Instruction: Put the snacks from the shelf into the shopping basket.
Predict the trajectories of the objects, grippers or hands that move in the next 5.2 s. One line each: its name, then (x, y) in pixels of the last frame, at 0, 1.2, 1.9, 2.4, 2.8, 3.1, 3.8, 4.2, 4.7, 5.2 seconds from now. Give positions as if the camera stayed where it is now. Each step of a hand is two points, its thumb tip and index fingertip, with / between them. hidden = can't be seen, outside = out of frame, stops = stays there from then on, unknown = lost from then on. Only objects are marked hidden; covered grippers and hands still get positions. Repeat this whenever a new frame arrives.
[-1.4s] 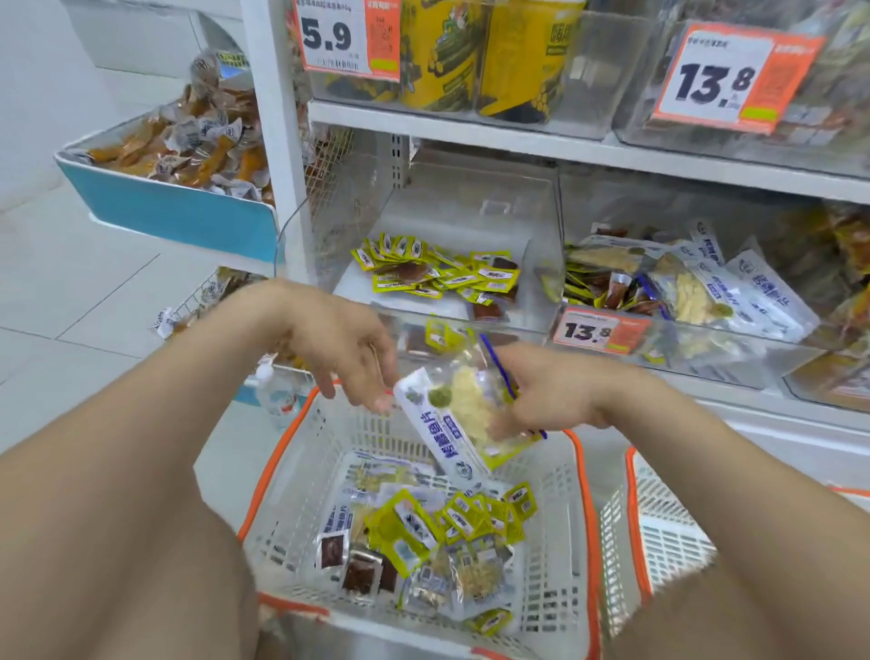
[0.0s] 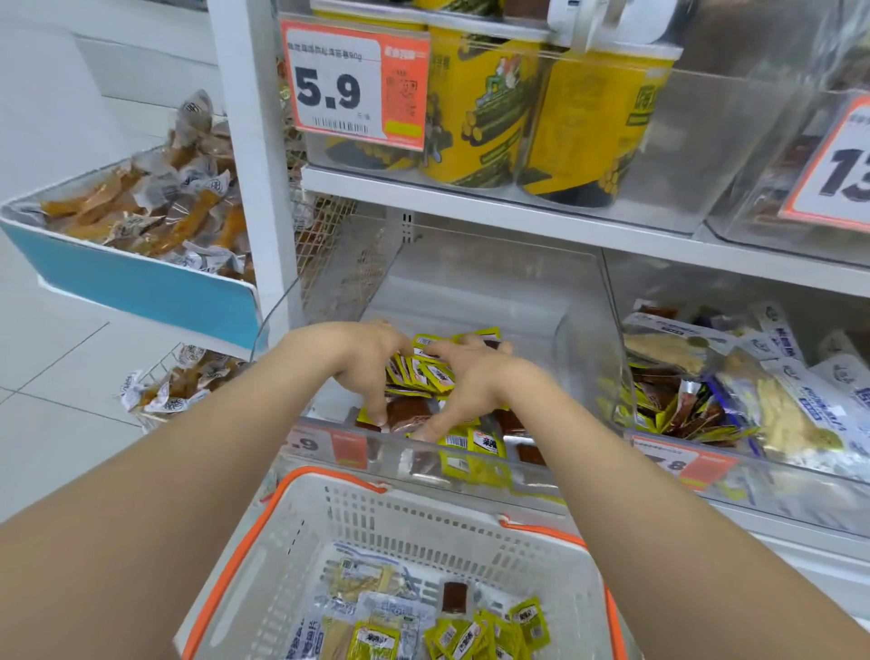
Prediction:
bunch of small yellow-green snack packets: (424, 378) (442, 492) (435, 650) (435, 650) (435, 650) (435, 650) (435, 650) (435, 650) hidden hidden
bunch of small yellow-green snack packets: hidden (503, 513) (503, 513) (442, 417) (448, 405) (432, 395) (469, 361) (461, 561) (431, 610) (431, 610)
few small yellow-green snack packets: hidden hidden hidden hidden hidden hidden hidden (446, 381) (446, 381) (428, 378)
small brown snack packet: hidden hidden hidden hidden hidden hidden hidden hidden (381, 444) (382, 413)
left hand: (383, 423)/(409, 348) (482, 582)/(476, 558) (383, 409)/(351, 411) (403, 397)/(388, 394) (436, 468)/(406, 393) (409, 448)/(427, 388) (471, 349)/(460, 308) (409, 632)/(420, 562) (412, 423)/(400, 379) (392, 448)/(371, 398)
right hand: (410, 445)/(422, 351) (489, 637)/(493, 595) (491, 417)/(510, 384) (453, 433)/(476, 386) (441, 469)/(475, 358) (417, 458)/(423, 360) (463, 389)/(459, 364) outside/(462, 599) (495, 392)/(482, 394) (411, 435)/(416, 334)

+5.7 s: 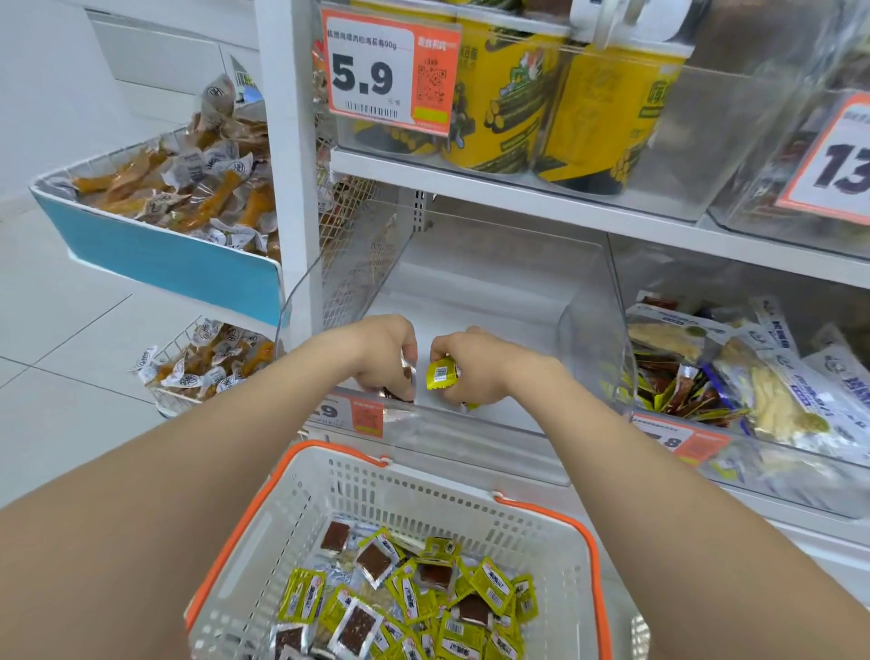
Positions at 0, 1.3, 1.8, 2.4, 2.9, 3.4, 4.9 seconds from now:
white shopping basket with orange handles: (401, 585) (401, 585) (401, 585) (401, 585) (401, 585) (391, 616) outside
clear plastic bin with 13.8 tag: (748, 374) (748, 374) (748, 374) (748, 374) (748, 374) (748, 374) (783, 391)
left hand: (412, 397)/(408, 359) (554, 492)/(561, 497) outside outside (755, 637)/(753, 644) (430, 569)/(425, 572) (653, 457)/(667, 422)
right hand: (449, 394)/(437, 369) (614, 567)/(590, 488) outside outside outside outside/(607, 617) (778, 465)/(800, 435)

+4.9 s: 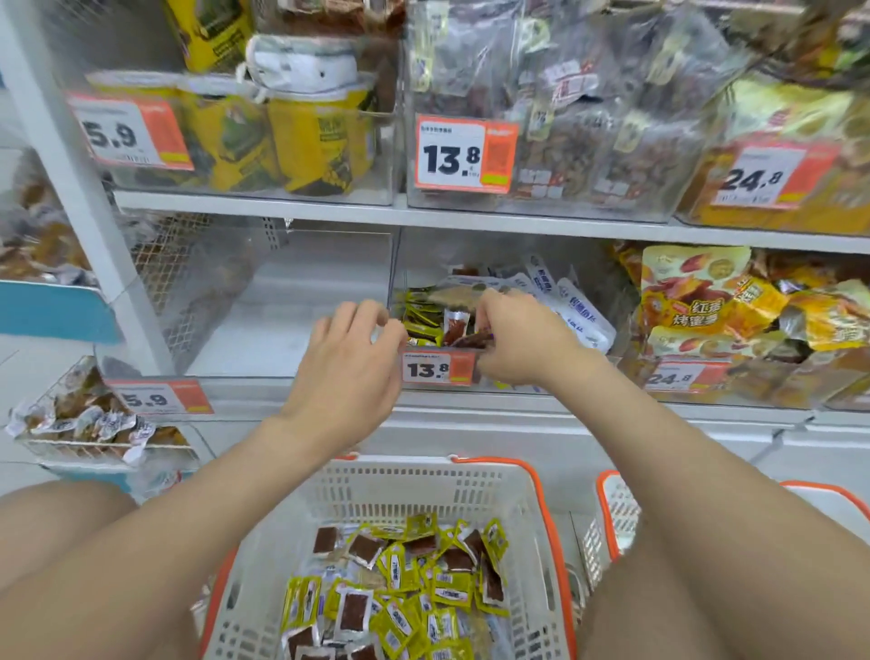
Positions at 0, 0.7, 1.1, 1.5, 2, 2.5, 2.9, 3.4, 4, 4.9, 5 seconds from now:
clear plastic bin with 13.8 tag: (506, 313) (510, 311) (518, 341) stops
few small brown and yellow snack packets: hidden hidden (466, 357) (466, 357) (436, 352) (437, 337) (483, 307) (437, 531) hidden hidden hidden
white and purple fish fillet pouch: hidden hidden hidden hidden (529, 325) (529, 325) (529, 325) (529, 325) (548, 321) (557, 282) (558, 281)
white and purple fish fillet pouch: hidden hidden hidden hidden hidden hidden hidden hidden (512, 331) (496, 340) (502, 339)
left hand: (388, 370)/(392, 344) (376, 372)/(379, 335) (408, 394)/(393, 338) (430, 370)/(413, 379) (410, 356)/(420, 360) (400, 361)/(414, 364) (449, 346)/(433, 300) (411, 467)/(416, 446) (531, 362)/(525, 301) (502, 376)/(506, 323) (520, 388)/(508, 316)
right hand: (485, 360)/(492, 336) (511, 347)/(501, 351) (520, 390)/(505, 393) (488, 379)/(461, 321) (425, 380)/(426, 352) (445, 347)/(441, 346) (485, 313)/(484, 304) (446, 471)/(445, 436) (533, 342)/(576, 315) (585, 316)/(575, 281) (587, 316)/(579, 277)

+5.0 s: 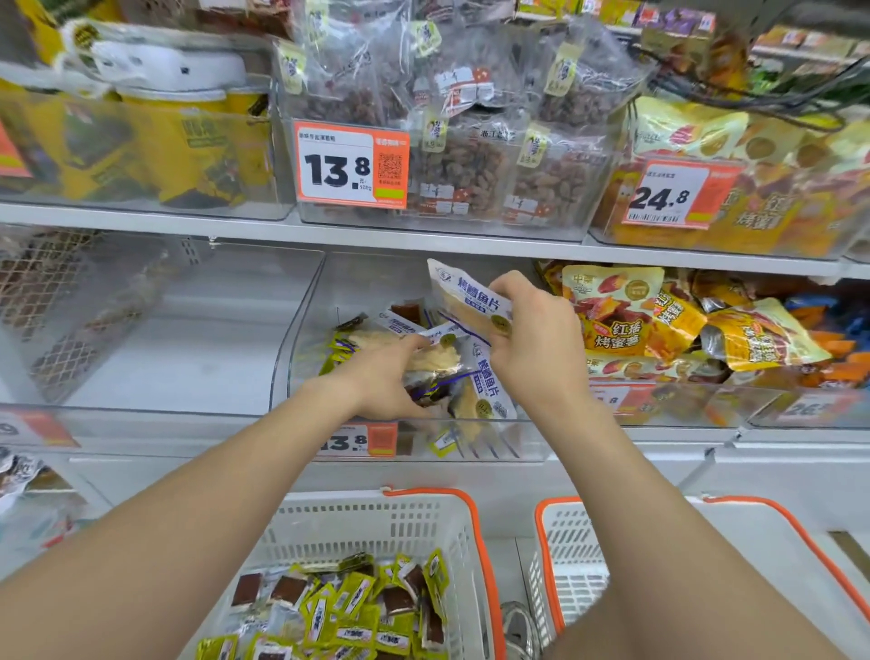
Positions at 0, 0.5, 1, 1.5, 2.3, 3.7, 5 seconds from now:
white and purple fish fillet pouch: (473, 302) (485, 295) (402, 445) (279, 603) stops
white and purple fish fillet pouch: (438, 359) (424, 362) (364, 559) (379, 655) (379, 655) (379, 655) hidden
bunch of small yellow-green snack packets: hidden hidden hidden (363, 403) (407, 395) (382, 479) (362, 627)
white and purple fish fillet pouch: hidden hidden hidden (388, 343) (388, 343) (388, 343) (421, 340)
left hand: (437, 419)/(430, 339) (390, 360)/(417, 352) (303, 572)/(337, 569) (345, 451)/(348, 455) (401, 417)/(368, 393) (351, 491)/(336, 482) (442, 378)/(390, 328)
right hand: (502, 340)/(491, 299) (490, 337)/(502, 284) (411, 502)/(403, 465) (388, 428)/(380, 433) (422, 394)/(402, 365) (374, 533)/(368, 503) (450, 371)/(486, 360)

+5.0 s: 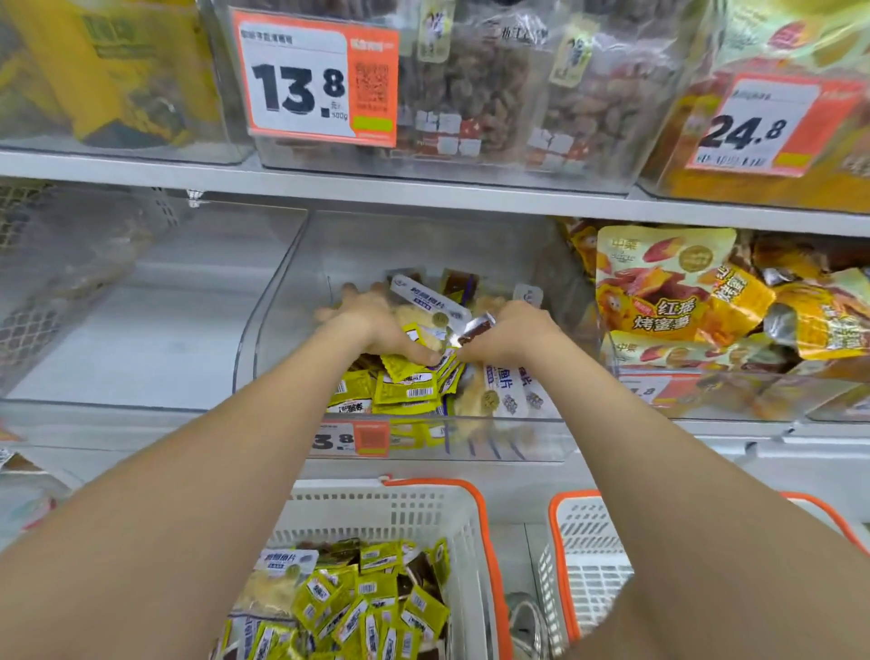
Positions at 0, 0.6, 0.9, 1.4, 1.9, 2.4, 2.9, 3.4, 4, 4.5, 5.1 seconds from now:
white and purple fish fillet pouch: (424, 313) (435, 287) (402, 253) (342, 501) (337, 620) stops
white and purple fish fillet pouch: (503, 384) (504, 354) (500, 294) (449, 483) (408, 584) stops
white and purple fish fillet pouch: hidden hidden hidden (470, 408) (470, 408) (478, 326) (481, 367) (477, 376) (468, 314) (395, 569) (407, 631)
bunch of small yellow-green snack packets: hidden hidden hidden hidden (326, 351) (399, 313) (421, 315) (427, 309) (375, 274) (338, 472) (321, 579)
bunch of small yellow-green snack packets: hidden hidden hidden hidden hidden hidden hidden hidden hidden (382, 373) (416, 339)
left hand: (446, 362)/(388, 301) (399, 303)/(399, 280) (383, 295)/(388, 272) (267, 598)/(191, 592) (321, 428)/(346, 429) (435, 373)/(400, 283) (409, 342)/(415, 296) (410, 314)/(430, 278) (371, 283)/(377, 257) (326, 553)/(340, 478) (378, 392)/(361, 381)
right hand: (455, 353)/(498, 339) (472, 337)/(502, 299) (484, 243)/(535, 227) (356, 549)/(402, 499) (405, 378)/(390, 383) (448, 352)/(480, 288) (462, 343)/(494, 311) (448, 363)/(492, 331) (442, 299)/(495, 268) (335, 548)/(345, 455) (411, 382)/(428, 348)

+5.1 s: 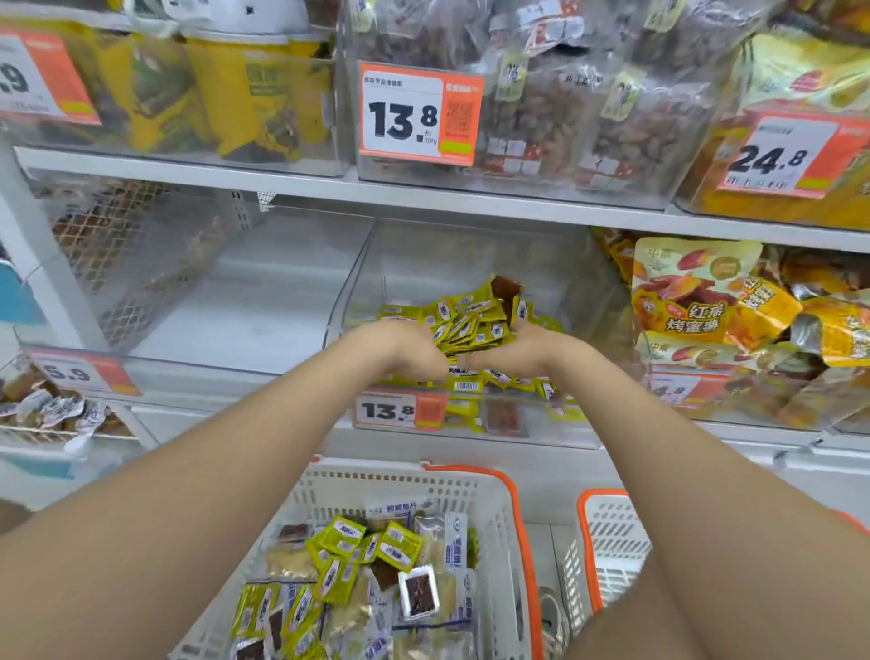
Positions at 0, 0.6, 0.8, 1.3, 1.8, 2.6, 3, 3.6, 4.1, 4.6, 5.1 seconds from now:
bunch of small yellow-green snack packets: (465, 333) (465, 345) (477, 337) (439, 352) (365, 576) (365, 576) (365, 576) (365, 576) (365, 576) hidden hidden
bunch of small yellow-green snack packets: hidden hidden hidden hidden (459, 330) (475, 322) (470, 344) (449, 361) (494, 307) (407, 561) (383, 573)
few small yellow-green snack packets: hidden hidden hidden hidden hidden hidden hidden hidden (473, 404) (473, 404) (473, 382)
left hand: (437, 372)/(422, 363) (448, 385)/(445, 357) (462, 345)/(457, 313) (442, 360)/(432, 304) (388, 554)/(409, 473) (450, 332)/(440, 301) (471, 329)/(458, 300) (419, 395)/(435, 345) (503, 332)/(494, 288) (372, 588)/(400, 473) (448, 379)/(422, 379)
right hand: (465, 367)/(477, 340) (446, 364)/(463, 312) (462, 338)/(473, 310) (437, 372)/(429, 343) (448, 488)/(406, 454) (507, 322)/(511, 280) (468, 348)/(468, 306) (456, 387)/(452, 353) (483, 320)/(477, 287) (417, 518)/(392, 466) (490, 376)/(522, 363)

